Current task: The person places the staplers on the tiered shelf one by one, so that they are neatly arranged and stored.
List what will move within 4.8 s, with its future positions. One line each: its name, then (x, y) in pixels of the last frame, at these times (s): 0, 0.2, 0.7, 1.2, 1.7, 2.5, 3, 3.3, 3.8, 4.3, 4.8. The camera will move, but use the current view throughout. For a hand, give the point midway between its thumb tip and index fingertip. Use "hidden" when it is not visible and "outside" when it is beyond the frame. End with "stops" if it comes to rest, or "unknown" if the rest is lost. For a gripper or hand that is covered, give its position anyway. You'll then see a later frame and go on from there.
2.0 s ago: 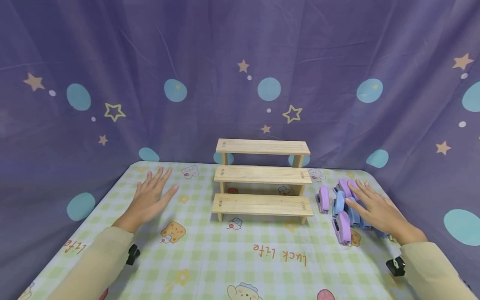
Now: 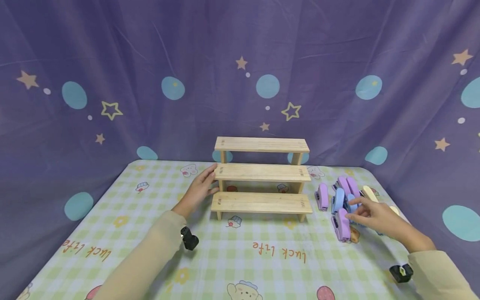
purple mini stapler: (343, 225) (343, 225) (342, 225) (341, 225) (337, 209) (298, 180) (269, 164) (256, 150) (244, 137) (239, 136) (236, 136)
right hand: (340, 210) (338, 216) (338, 227) (339, 225) (335, 211) (296, 184) (267, 167) (253, 153) (239, 140) (233, 138) (230, 137)

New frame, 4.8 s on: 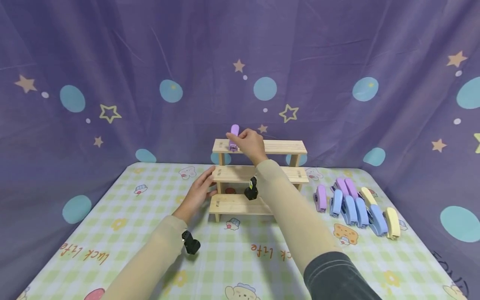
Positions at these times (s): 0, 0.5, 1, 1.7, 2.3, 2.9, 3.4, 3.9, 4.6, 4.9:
right hand: (227, 139) (228, 138) (229, 138) (239, 138) (261, 148) (297, 170) (316, 185) (318, 197) (314, 205) (317, 202)

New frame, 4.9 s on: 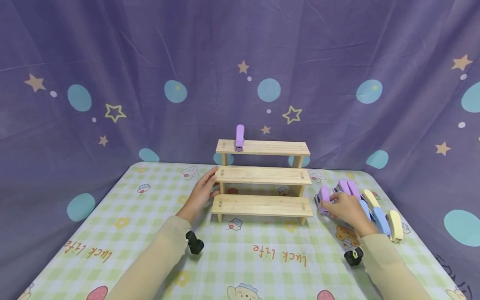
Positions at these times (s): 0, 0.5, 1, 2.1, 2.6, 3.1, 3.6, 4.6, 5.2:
purple mini stapler: (323, 200) (328, 186) (324, 170) (277, 142) (268, 138) (264, 138) stops
right hand: (319, 203) (328, 188) (323, 172) (273, 145) (263, 140) (258, 141) (257, 141) (272, 142) (295, 156)

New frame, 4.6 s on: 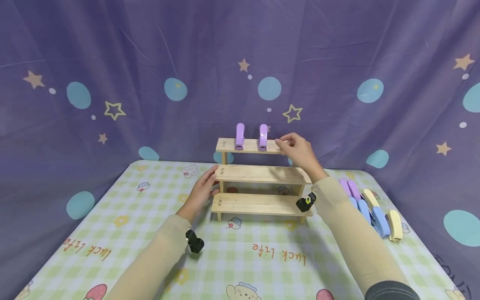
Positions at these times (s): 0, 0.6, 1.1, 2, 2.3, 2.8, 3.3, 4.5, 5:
blue mini stapler: (340, 203) (340, 203) (340, 203) (340, 203) (340, 203) (337, 205) (333, 204) (335, 174) (319, 158)
right hand: (272, 141) (295, 155) (318, 171) (338, 201) (337, 202) (331, 209) (330, 208) (334, 178) (318, 162)

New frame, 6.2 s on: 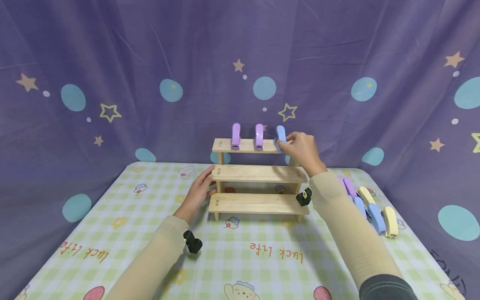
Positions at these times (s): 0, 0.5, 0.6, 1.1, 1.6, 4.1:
right hand: (277, 142) (275, 141) (275, 140) (290, 149) (315, 163) unknown

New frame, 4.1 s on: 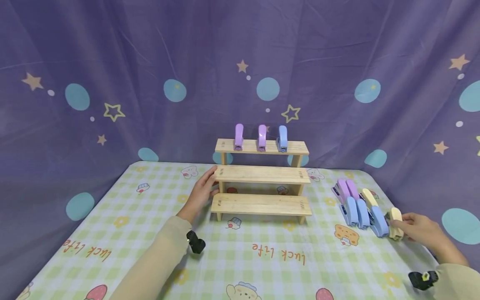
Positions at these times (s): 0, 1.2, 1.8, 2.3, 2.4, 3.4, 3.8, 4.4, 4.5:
yellow mini stapler: hidden (361, 186) (310, 178) (269, 172) (262, 171) (225, 165) stops

